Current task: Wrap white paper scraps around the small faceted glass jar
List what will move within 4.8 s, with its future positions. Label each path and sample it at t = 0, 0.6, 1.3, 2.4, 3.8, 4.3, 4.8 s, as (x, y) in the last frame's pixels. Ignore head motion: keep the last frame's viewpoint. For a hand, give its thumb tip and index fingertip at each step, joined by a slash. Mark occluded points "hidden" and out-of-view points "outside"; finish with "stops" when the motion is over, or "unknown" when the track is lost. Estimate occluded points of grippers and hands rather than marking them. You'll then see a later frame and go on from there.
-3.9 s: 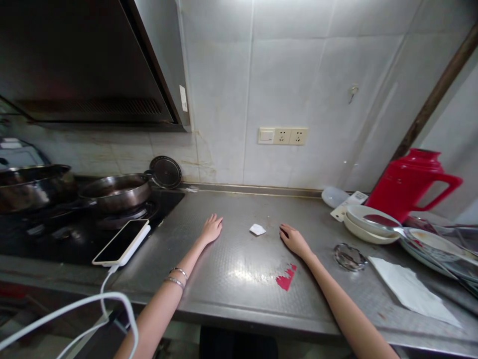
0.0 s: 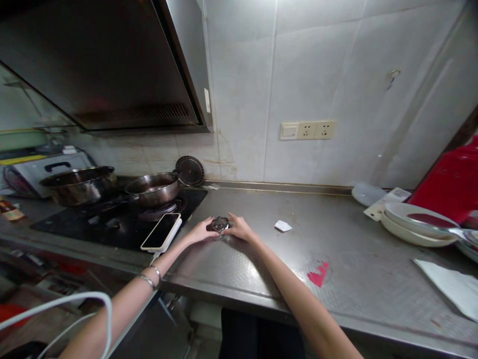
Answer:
small white paper scrap: (283, 226) (283, 226) (283, 226) (283, 224) (227, 235) (220, 233) (221, 231)
left hand: (218, 235)/(218, 219) (220, 233)/(216, 216) (260, 221)/(260, 216) (285, 229)/(282, 221) (220, 238)/(219, 242) unknown
right hand: (221, 234)/(227, 212) (225, 233)/(229, 212) (304, 226)/(303, 218) (301, 227)/(298, 217) (240, 230)/(237, 230) (235, 229)/(232, 229) (227, 237)/(226, 217)

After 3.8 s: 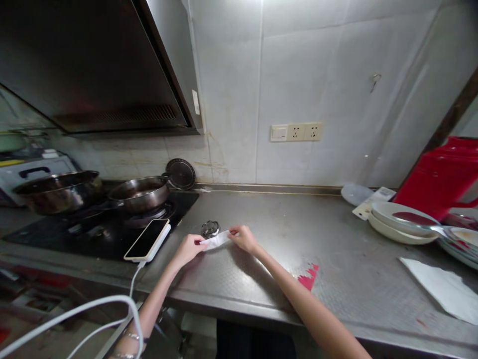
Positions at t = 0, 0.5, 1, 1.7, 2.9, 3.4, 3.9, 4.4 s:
small faceted glass jar: (210, 229) (210, 229) (211, 229) (210, 229) (270, 222) (279, 228) stops
small white paper scrap: (217, 240) (209, 239) (211, 237) (209, 237) (270, 230) (278, 236) stops
right hand: (229, 236)/(226, 236) (224, 234)/(222, 234) (216, 243)/(216, 222) (215, 239)/(212, 225) (277, 232)/(274, 217) (287, 238)/(283, 222) stops

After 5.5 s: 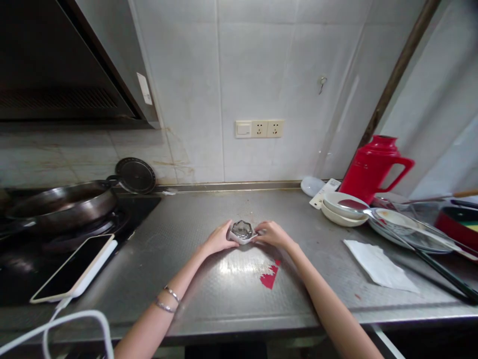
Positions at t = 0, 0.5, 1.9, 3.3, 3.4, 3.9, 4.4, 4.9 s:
small white paper scrap: (243, 239) (241, 227) (244, 225) (240, 230) stops
left hand: (239, 247)/(235, 221) (233, 223)/(231, 213) (242, 227)/(243, 224) (246, 242)/(239, 222) stops
right hand: (253, 239)/(253, 233) (252, 228)/(252, 229) (248, 227)/(247, 228) (245, 236)/(244, 241) (247, 237)/(245, 240) (246, 240)/(241, 239) (245, 239)/(248, 241) (242, 240)/(240, 236)

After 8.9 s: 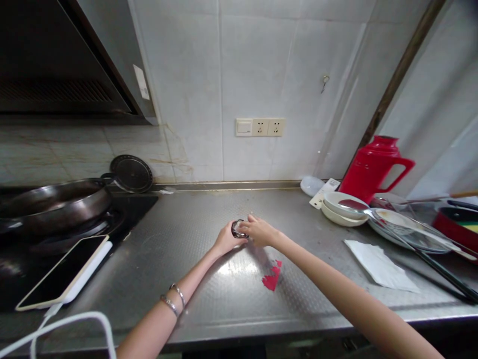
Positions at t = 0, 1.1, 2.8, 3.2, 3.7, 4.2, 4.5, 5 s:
small white paper scrap: (239, 226) (243, 231) (243, 230) (242, 227) (239, 233) (243, 236) (240, 233) (235, 230)
left hand: (246, 242)/(239, 223) (244, 241)/(245, 219) (239, 209)/(248, 226) (241, 216)/(248, 225) (232, 216)/(242, 221) (231, 212)/(246, 217) (240, 218)/(247, 226) (231, 214)/(238, 218)
right hand: (251, 241)/(238, 233) (257, 245)/(246, 241) (251, 236)/(254, 237) (254, 236)/(248, 235) (243, 247)/(237, 239) (251, 244)/(249, 245) (248, 239)/(252, 242) (248, 241)/(236, 235)

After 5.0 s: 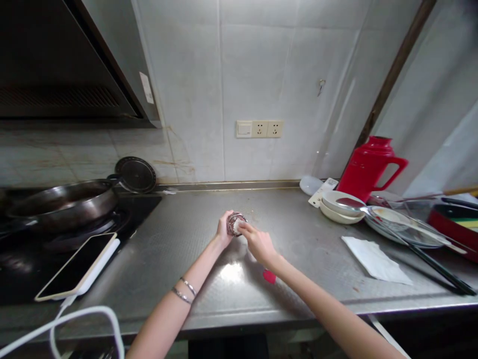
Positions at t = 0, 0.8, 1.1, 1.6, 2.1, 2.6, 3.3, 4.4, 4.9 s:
small faceted glass jar: (237, 223) (243, 230) (242, 228) (243, 226) (244, 228) (245, 223) (248, 221) (244, 222) (247, 230)
small white paper scrap: (237, 226) (245, 229) (244, 226) (240, 232) (243, 233) (244, 227) (246, 227) (242, 228) (249, 233)
left hand: (232, 211)/(239, 215) (242, 214)/(250, 222) (241, 214)/(247, 219) (238, 215)/(246, 219) (239, 217)/(249, 216) (242, 214)/(248, 213) (239, 215)/(249, 210) (236, 213)/(244, 211) (246, 215)/(251, 223)
right hand: (248, 236)/(237, 231) (253, 233)/(257, 236) (253, 231)/(252, 231) (246, 245)/(238, 235) (253, 239)/(248, 238) (256, 232)/(248, 231) (253, 234)/(247, 230) (249, 234)/(241, 231) (256, 235)/(254, 235)

